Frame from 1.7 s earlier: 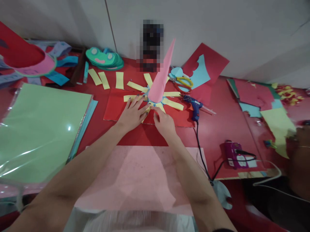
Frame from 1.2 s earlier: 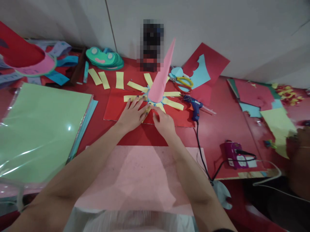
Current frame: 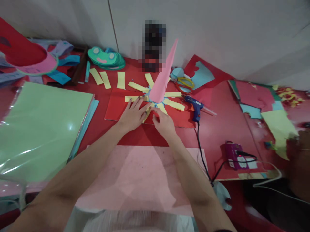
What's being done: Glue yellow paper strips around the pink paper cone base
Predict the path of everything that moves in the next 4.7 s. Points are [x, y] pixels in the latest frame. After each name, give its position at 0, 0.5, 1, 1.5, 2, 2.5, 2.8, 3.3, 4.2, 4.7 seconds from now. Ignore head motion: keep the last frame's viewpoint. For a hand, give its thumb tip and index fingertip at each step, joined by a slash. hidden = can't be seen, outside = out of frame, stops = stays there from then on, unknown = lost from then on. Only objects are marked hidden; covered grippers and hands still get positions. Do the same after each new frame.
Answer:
left hand: [145, 112]/[150, 104] [146, 112]/[151, 104] [146, 112]/[149, 103] [147, 112]/[149, 104] [146, 110]/[149, 107] [145, 110]/[149, 107] [147, 111]/[150, 107] [146, 109]/[147, 111] [145, 107]/[145, 109] [138, 97]/[136, 99]

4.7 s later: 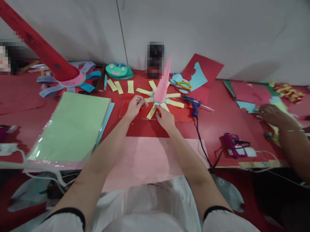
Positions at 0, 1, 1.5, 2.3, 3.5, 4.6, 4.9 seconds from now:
blue hot glue gun: [195, 104] [195, 104] [195, 104] [195, 104] [206, 105] stops
left hand: [145, 99]/[143, 101] [145, 105]/[146, 103] [147, 107]/[149, 105] [147, 108]/[149, 106] [150, 108]/[153, 108] [152, 109]/[155, 105] [148, 109]/[146, 100]
right hand: [158, 113]/[155, 106] [158, 113]/[156, 106] [157, 113]/[155, 104] [195, 105]/[193, 103] [163, 106]/[160, 99] [174, 102]/[171, 102] [175, 105]/[173, 102]

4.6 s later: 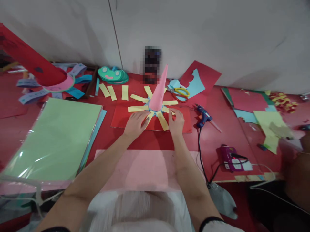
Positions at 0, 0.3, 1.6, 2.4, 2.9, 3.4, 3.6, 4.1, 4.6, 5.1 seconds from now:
pink paper cone with yellow strips: [156, 101] [156, 101] [155, 101] [153, 100] [147, 104] stops
left hand: [148, 119]/[151, 114] [144, 117]/[142, 107] [125, 103]/[128, 95] [130, 107]/[132, 100] [133, 109]/[128, 97] [144, 117]/[141, 107] [142, 117]/[140, 107] [143, 117]/[140, 107] [143, 118]/[140, 107] [146, 121]/[140, 111]
right hand: [171, 111]/[168, 110] [172, 114]/[170, 109] [176, 110]/[179, 109] [177, 111]/[177, 108] [176, 109]/[172, 113] [156, 116]/[153, 112] [156, 118]/[153, 113] [157, 119]/[154, 113] [153, 122]/[147, 117] [153, 124]/[147, 117]

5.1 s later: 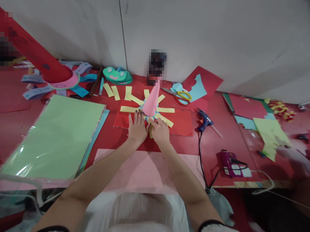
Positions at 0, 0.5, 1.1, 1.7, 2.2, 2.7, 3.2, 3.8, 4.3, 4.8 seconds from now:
right hand: [155, 125]/[150, 118] [154, 126]/[149, 119] [154, 126]/[150, 118] [155, 126]/[150, 118] [162, 121]/[157, 115] [168, 118]/[166, 118] [172, 114]/[169, 116] [179, 116]/[176, 113] [177, 115]/[174, 112] unknown

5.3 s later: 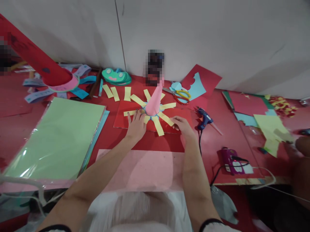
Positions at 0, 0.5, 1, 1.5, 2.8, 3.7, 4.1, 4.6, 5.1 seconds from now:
left hand: [142, 122]/[146, 115] [142, 120]/[145, 114] [136, 113]/[134, 103] [136, 115]/[131, 105] [137, 114]/[130, 105] [136, 114]/[129, 106] stops
right hand: [170, 118]/[170, 122] [161, 128]/[163, 131] [188, 111]/[185, 112] [182, 113]/[186, 111] [182, 113]/[183, 110] [181, 113]/[182, 111] stops

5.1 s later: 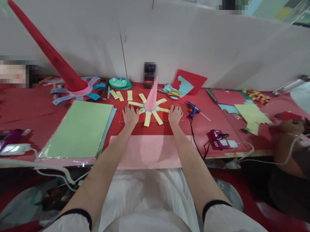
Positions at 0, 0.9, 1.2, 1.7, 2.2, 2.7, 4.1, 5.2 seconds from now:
left hand: [137, 109]/[132, 105] [131, 108]/[129, 103] [120, 111]/[119, 107] [114, 116]/[111, 112] [112, 119]/[112, 115] [108, 119]/[109, 115] [108, 126]/[107, 118] [107, 123]/[107, 119]
right hand: [173, 106]/[173, 106] [138, 115]/[135, 111] [137, 116]/[135, 112] [124, 118]/[120, 113] [119, 122]/[116, 115] [120, 123]/[115, 117] [117, 124]/[113, 122] [115, 123]/[113, 119]

